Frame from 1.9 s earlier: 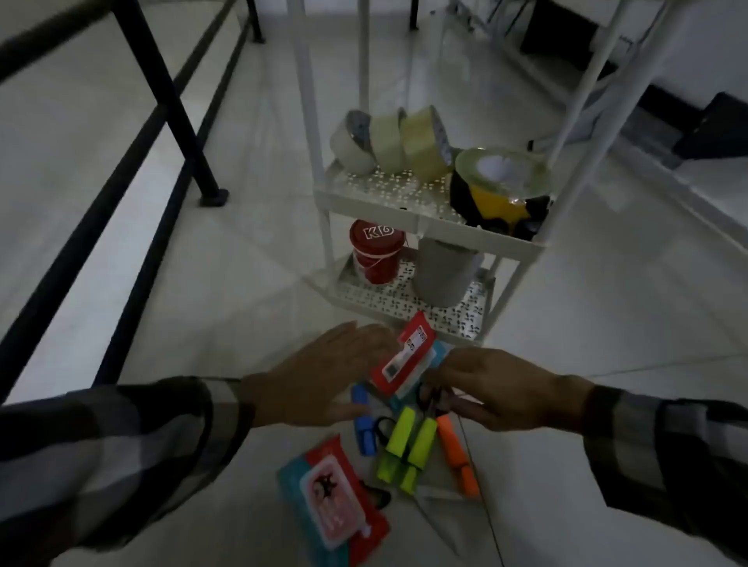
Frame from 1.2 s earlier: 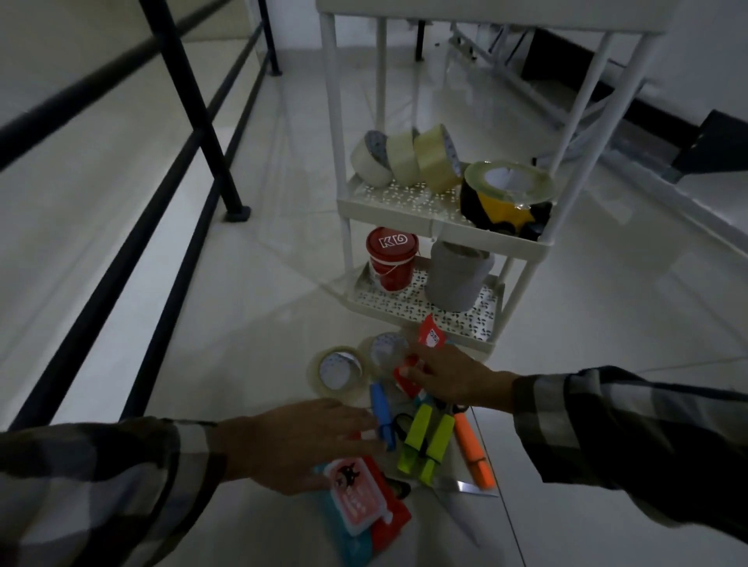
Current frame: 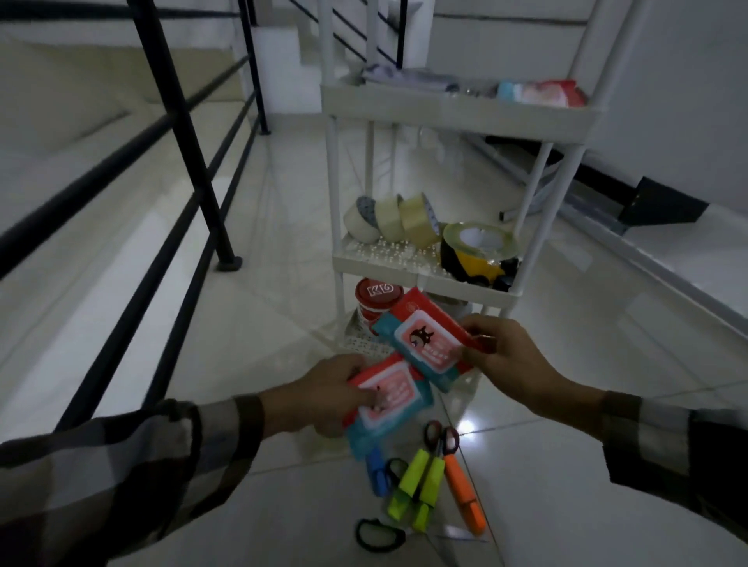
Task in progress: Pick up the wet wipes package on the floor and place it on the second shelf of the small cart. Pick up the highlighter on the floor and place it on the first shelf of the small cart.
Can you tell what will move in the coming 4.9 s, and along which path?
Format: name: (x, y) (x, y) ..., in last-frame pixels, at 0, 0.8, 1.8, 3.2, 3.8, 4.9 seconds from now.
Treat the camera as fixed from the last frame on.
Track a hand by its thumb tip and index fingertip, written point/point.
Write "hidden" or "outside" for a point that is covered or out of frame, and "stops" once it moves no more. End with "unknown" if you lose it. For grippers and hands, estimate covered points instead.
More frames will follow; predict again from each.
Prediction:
red and teal wet wipes pack: (428, 338) (462, 119) (551, 73) stops
red and teal wet wipes pack: (387, 402) (470, 192) (552, 97) (566, 93) (551, 90) (551, 90)
left hand: (384, 397)/(378, 386) (434, 128)/(446, 150) (532, 56)/(504, 73) (574, 85)/(542, 55) (483, 161)/(458, 91) (351, 481)/(367, 450)
right hand: (456, 346)/(447, 335) (483, 130)/(495, 137) (629, 41)/(608, 57) (654, 28)/(603, 53) (628, 168)/(596, 183) (442, 481)/(402, 464)

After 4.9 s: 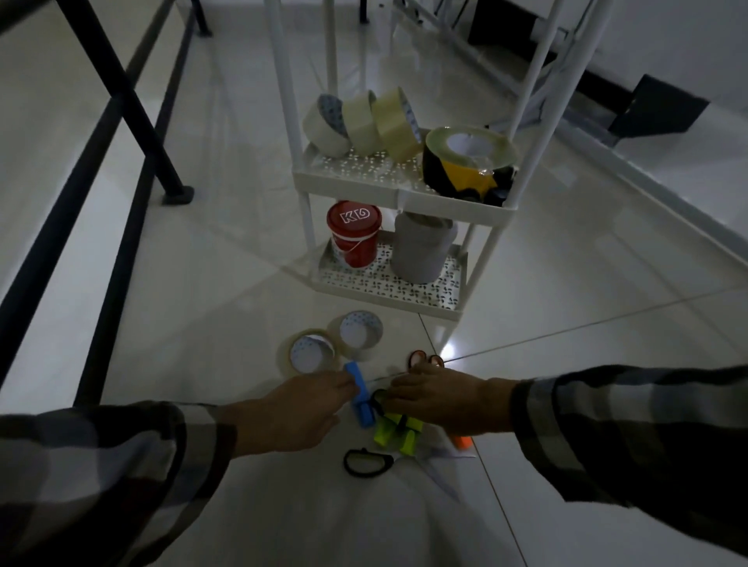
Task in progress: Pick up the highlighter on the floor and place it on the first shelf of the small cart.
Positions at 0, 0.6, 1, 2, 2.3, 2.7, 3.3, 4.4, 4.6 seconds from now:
blue highlighter: (359, 394) (355, 398) (377, 403) (382, 144) outside outside hidden outside outside
orange highlighter: (463, 440) (463, 440) (461, 435) (423, 93) outside hidden hidden hidden outside
yellow-green highlighter: (387, 429) (384, 441) (414, 387) (433, 100) outside outside hidden hidden hidden
yellow-green highlighter: (410, 435) (399, 433) (426, 401) (433, 158) outside outside hidden hidden hidden
left hand: (335, 416)/(350, 385) (346, 395)/(377, 385) (348, 402)/(361, 392) (410, 168)/(427, 148) outside outside unknown
right hand: (428, 407)/(388, 395) (416, 422)/(388, 405) (428, 402)/(433, 378) (417, 136)/(428, 143) outside outside unknown

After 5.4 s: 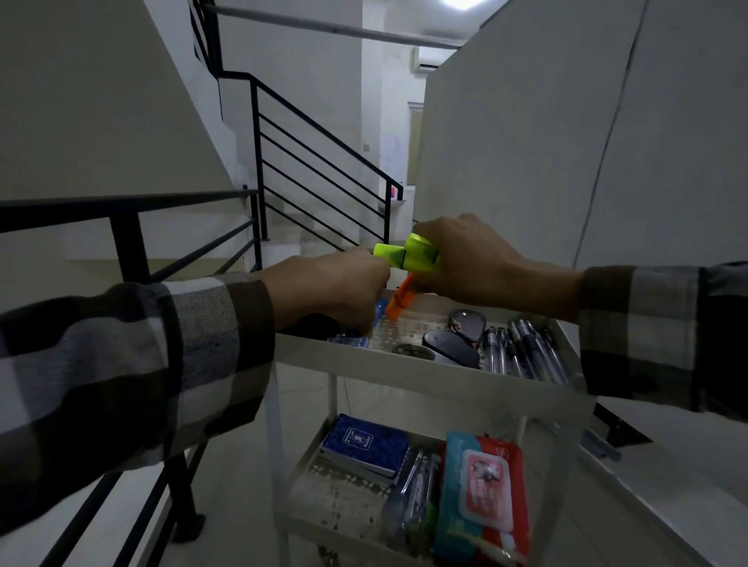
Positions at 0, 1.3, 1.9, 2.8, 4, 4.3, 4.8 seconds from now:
orange highlighter: (402, 296) (406, 311) (380, 321) stops
yellow-green highlighter: (392, 255) (449, 269) (445, 287) (403, 312) (398, 328) stops
yellow-green highlighter: (421, 254) (452, 247) (452, 257) (432, 266) (450, 273) (429, 281) (418, 325)
left hand: (371, 326)/(367, 308) (397, 315)/(393, 302) (378, 308)/(382, 305) (380, 329)/(389, 302) (392, 324)/(411, 304) (391, 343)/(409, 306) (395, 341)/(408, 302)
right hand: (408, 284)/(419, 260) (422, 262)/(439, 269) (427, 273)/(439, 283) (413, 296)/(419, 295) (445, 256)/(428, 261) (435, 267)/(429, 249) (414, 309)/(422, 301)

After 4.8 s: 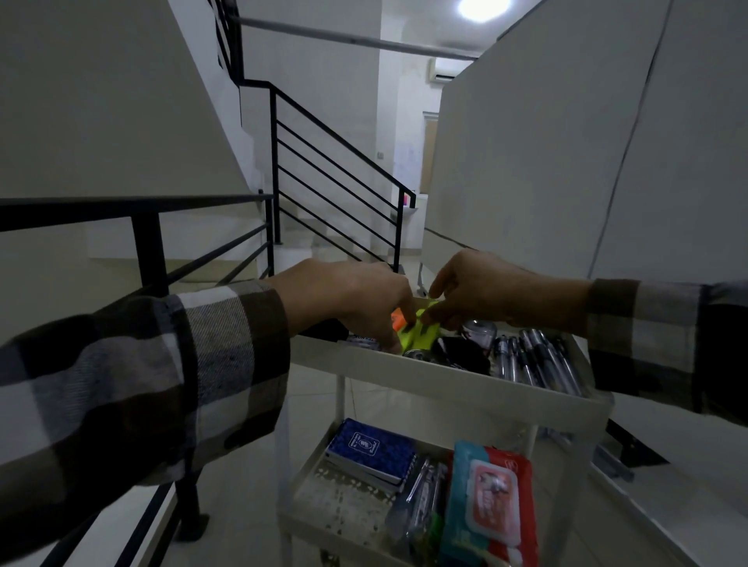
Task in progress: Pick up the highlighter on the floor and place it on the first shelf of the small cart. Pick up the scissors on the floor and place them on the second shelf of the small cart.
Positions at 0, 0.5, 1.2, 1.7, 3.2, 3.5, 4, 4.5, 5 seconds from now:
left hand: (405, 346)/(419, 308) (407, 343)/(411, 307) (408, 295)/(405, 267) (403, 306)/(408, 226) outside outside outside outside outside
right hand: (425, 315)/(433, 307) (434, 325)/(433, 314) (445, 317)/(432, 308) (403, 282)/(408, 253) outside outside outside outside outside

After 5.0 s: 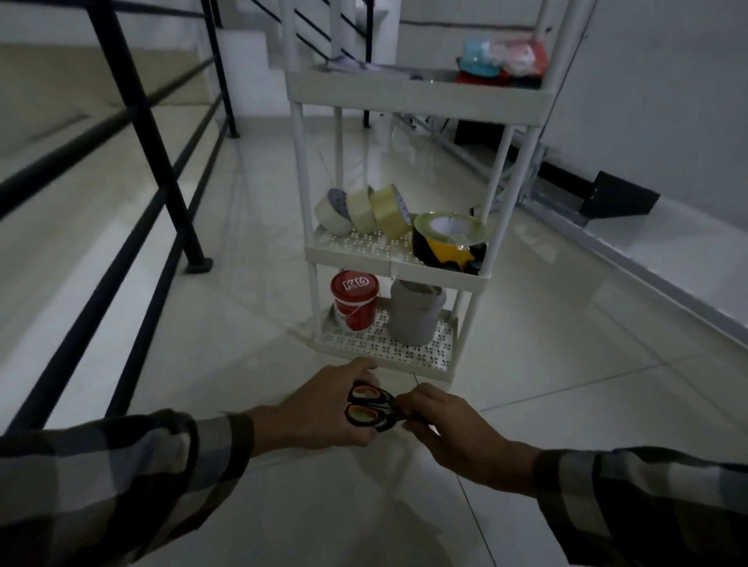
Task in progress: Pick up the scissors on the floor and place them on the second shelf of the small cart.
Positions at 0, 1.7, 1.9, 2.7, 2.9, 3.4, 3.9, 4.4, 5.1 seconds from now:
large black-handled scissors: (400, 412) hidden (368, 250) (365, 249) (363, 250) (363, 250) (363, 248) (365, 247) (365, 194)
small orange-and-black scissors: (395, 409) hidden (361, 247) (357, 245) (355, 244) (355, 244) (356, 250) (358, 247) (348, 194)
left hand: (374, 433)/(380, 367) (321, 222)/(315, 181) (320, 228)/(314, 190) (312, 246)/(311, 208) (309, 256)/(310, 217) (310, 263)/(311, 227) (318, 268)/(321, 240) (319, 267)/(323, 247) (298, 223)/(299, 189)

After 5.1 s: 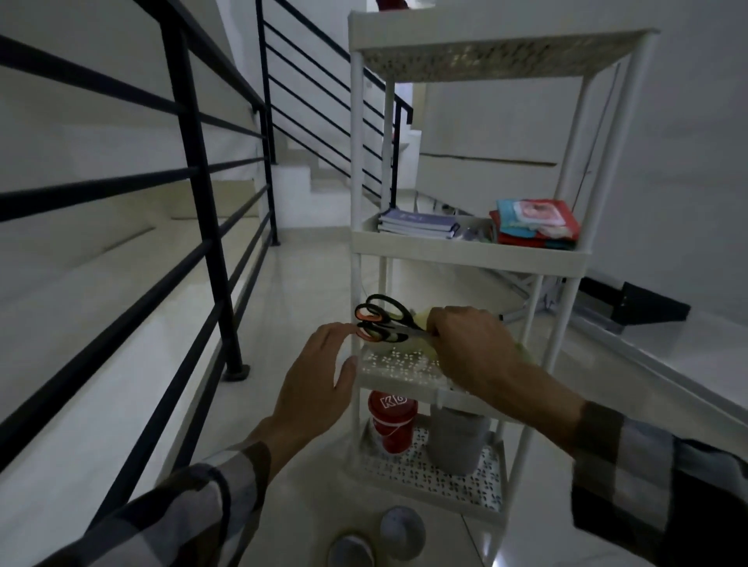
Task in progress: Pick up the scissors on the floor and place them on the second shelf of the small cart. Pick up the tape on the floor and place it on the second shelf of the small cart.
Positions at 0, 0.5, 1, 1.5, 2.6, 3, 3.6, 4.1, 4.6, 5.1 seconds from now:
large black-handled scissors: (416, 330) (450, 190) (430, 231) (411, 236) hidden hidden hidden hidden hidden hidden
small orange-and-black scissors: (399, 327) (428, 195) (409, 231) (390, 234) (386, 236) hidden hidden hidden hidden hidden
yellowish clear tape roll: (351, 553) (351, 553) (351, 553) (351, 553) (351, 553) (351, 553) (361, 563) (394, 405) (406, 369) (403, 368)
whitish clear tape roll: (401, 533) (401, 533) (401, 533) (401, 533) (401, 533) (401, 533) (411, 563) (459, 428) (472, 371) (444, 364)
left hand: (352, 356)/(354, 324) (387, 342)/(362, 285) (380, 343)/(365, 292) (377, 343)/(364, 296) (380, 383)/(371, 330) (395, 537)/(392, 467) outside/(374, 521) (406, 420)/(391, 372) (409, 360)/(404, 367) (408, 355)/(407, 366)
right hand: (439, 337)/(438, 335) (466, 198)/(471, 189) (436, 231)/(447, 223) (427, 233)/(435, 222) (415, 264)/(413, 260) (429, 535)/(410, 502) outside (460, 457)/(467, 446) (475, 382)/(486, 378) (437, 372)/(446, 364)

